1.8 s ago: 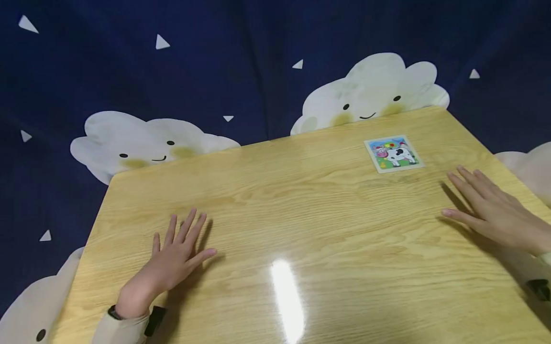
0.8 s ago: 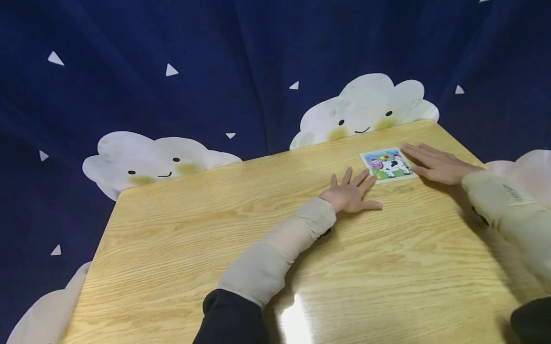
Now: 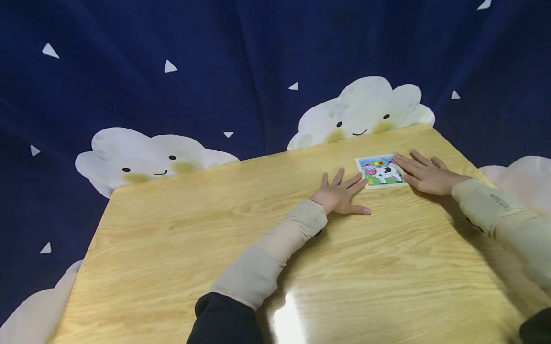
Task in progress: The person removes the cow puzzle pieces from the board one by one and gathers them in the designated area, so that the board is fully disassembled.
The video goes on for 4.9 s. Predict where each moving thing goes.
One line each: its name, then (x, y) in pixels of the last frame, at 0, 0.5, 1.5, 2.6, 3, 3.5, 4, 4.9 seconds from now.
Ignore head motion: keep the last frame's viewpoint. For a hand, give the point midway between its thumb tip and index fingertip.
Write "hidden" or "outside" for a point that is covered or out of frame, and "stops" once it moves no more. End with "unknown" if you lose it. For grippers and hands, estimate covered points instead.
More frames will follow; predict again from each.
white square cow puzzle board: (382, 172) (369, 184) (328, 212) (301, 232) (299, 236) (297, 242) stops
blue corner puzzle piece with cow's head top: (367, 164) (354, 175) (313, 202) (285, 222) (283, 226) (280, 232) stops
blue edge puzzle piece with balloons: (379, 162) (365, 173) (325, 199) (298, 219) (296, 223) (294, 228) stops
blue corner puzzle piece with red roof: (390, 161) (377, 172) (337, 197) (310, 216) (309, 221) (307, 226) stops
puzzle piece with pink cow snout: (369, 172) (355, 184) (315, 212) (288, 232) (285, 237) (283, 243) (282, 243) hidden
white center puzzle piece with yellow tab: (381, 171) (368, 183) (327, 211) (300, 231) (298, 236) (296, 241) stops
puzzle piece with black-spotted cow rump: (393, 170) (379, 182) (339, 209) (312, 230) (310, 234) (308, 239) stops
left hand: (370, 194) (353, 208) (311, 245) (282, 270) unknown
right hand: (398, 165) (386, 178) (346, 207) unknown

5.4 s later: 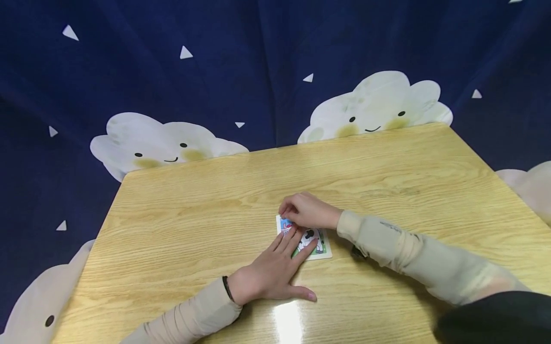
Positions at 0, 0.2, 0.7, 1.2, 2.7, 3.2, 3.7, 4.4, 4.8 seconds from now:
blue corner puzzle piece with cow's head top: (286, 224) (286, 224) (285, 224) (287, 222) (338, 203) (345, 205) stops
right hand: (285, 215) (283, 215) (284, 213) (286, 216) (338, 198) (344, 201) (342, 201) (301, 215) (297, 215)

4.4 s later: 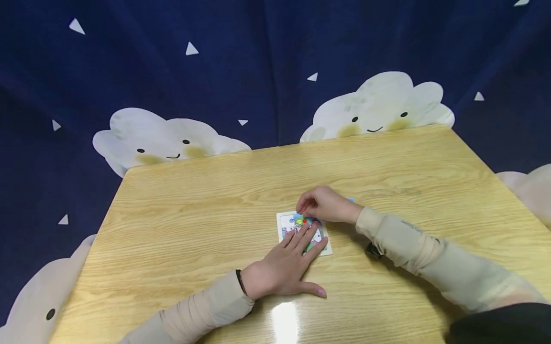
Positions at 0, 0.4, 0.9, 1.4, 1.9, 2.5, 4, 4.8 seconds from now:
blue edge puzzle piece with balloons: (300, 220) (301, 220) (301, 219) (299, 219) (321, 211) (365, 203) (372, 201) (372, 201)
right hand: (303, 213) (299, 213) (300, 214) (300, 218) (320, 210) (365, 201) (323, 212) (317, 209)

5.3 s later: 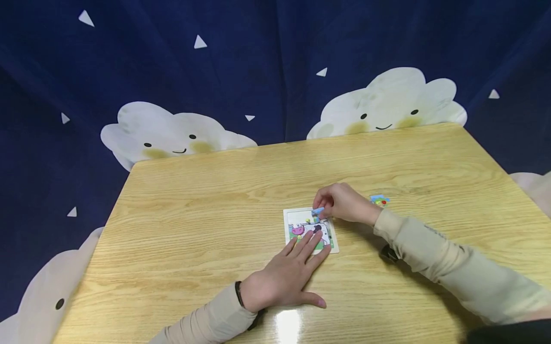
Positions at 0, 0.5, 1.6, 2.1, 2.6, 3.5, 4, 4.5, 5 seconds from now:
blue corner puzzle piece with red roof: (319, 214) (331, 213) (403, 199) stops
puzzle piece with pink cow snout: (297, 230) (297, 230) (297, 230) (297, 230) (297, 230) (294, 233) (295, 233) (305, 222) (353, 218)
right hand: (320, 213) (332, 211) (403, 196) (406, 194) (366, 210) (299, 225) (299, 229) (306, 221) (355, 213)

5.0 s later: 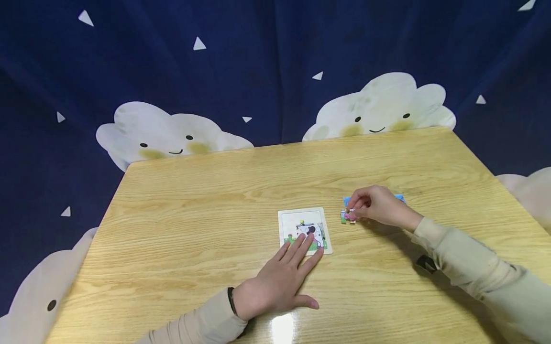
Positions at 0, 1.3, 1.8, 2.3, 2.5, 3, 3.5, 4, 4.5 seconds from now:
white center puzzle piece with yellow tab: (303, 229) (303, 229) (303, 229) (304, 231) (303, 230) (302, 232) (333, 219) (376, 218) (380, 222)
right hand: (351, 213) (337, 211) (306, 221) (303, 219) (303, 221) (302, 224) (334, 210) (376, 208) (380, 214)

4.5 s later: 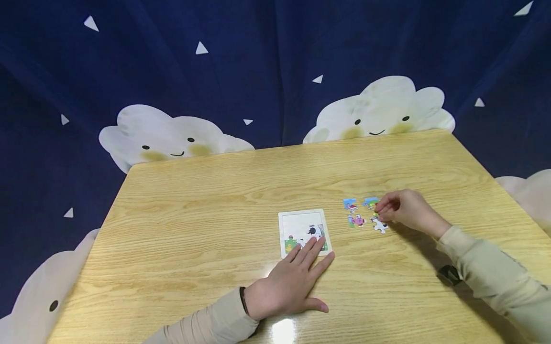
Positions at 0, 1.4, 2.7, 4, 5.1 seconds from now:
puzzle piece with black-spotted cow rump: (317, 231) (316, 232) (325, 225) (405, 223) (405, 223)
right hand: (379, 215) (321, 223) (329, 220) (410, 217) (335, 234)

